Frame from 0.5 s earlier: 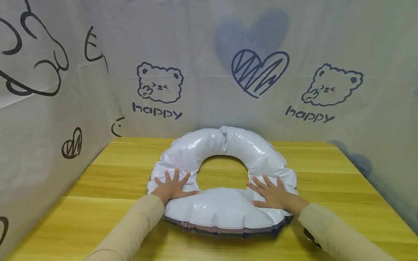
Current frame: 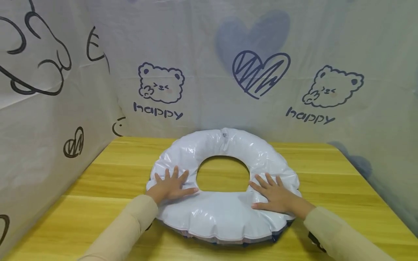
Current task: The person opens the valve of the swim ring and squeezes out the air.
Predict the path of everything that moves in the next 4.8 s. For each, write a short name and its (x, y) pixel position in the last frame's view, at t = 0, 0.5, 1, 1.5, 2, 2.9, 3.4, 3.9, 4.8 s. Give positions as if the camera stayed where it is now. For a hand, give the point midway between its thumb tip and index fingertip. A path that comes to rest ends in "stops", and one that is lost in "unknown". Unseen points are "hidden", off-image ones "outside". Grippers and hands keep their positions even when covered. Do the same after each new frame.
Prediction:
left hand: (192, 177) (206, 187) (215, 200) (215, 207) (216, 211) (215, 207) (226, 222) (226, 225) (219, 220)
right hand: (248, 190) (241, 190) (233, 203) (230, 209) (228, 212) (239, 199) (256, 185) (255, 190) (258, 192)

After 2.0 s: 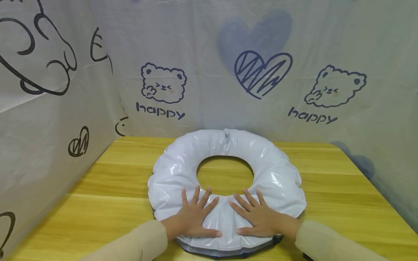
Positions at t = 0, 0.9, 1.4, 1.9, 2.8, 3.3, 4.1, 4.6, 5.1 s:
left hand: (218, 210) (217, 206) (228, 221) (229, 225) (222, 219) (212, 215) (193, 202) (182, 191) (175, 181)
right hand: (230, 211) (241, 199) (258, 185) (257, 190) (260, 192) (261, 198) (258, 208) (252, 214) (244, 219)

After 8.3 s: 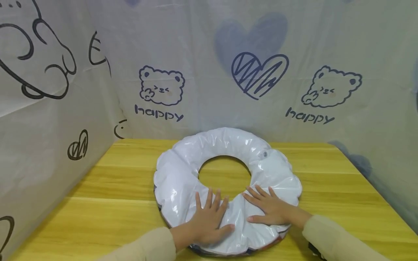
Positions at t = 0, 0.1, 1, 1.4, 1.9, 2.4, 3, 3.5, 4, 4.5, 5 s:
white inflatable swim ring: (227, 191) (228, 192) (227, 192) (227, 194) (227, 194) (226, 196) (226, 196) (226, 197) (222, 197) (220, 197) (217, 198)
right hand: (243, 201) (244, 199) (251, 188) (252, 189) (255, 198) (252, 207) (244, 216) (237, 222) (223, 228) (225, 209) (252, 178)

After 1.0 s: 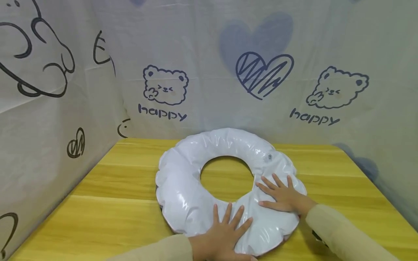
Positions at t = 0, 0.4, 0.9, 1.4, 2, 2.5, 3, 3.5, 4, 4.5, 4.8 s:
white inflatable swim ring: (230, 193) (230, 194) (230, 195) (229, 197) (230, 196) (229, 198) (225, 198) (224, 198) stops
right hand: (254, 189) (255, 190) (258, 200) (255, 209) (248, 217) (240, 224) (227, 229) (229, 210) (255, 178) (259, 177) (256, 181)

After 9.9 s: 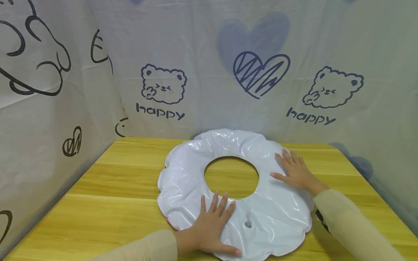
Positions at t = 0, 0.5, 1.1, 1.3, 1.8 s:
right hand: (270, 163) (261, 173) (258, 177) (260, 178) (256, 194)

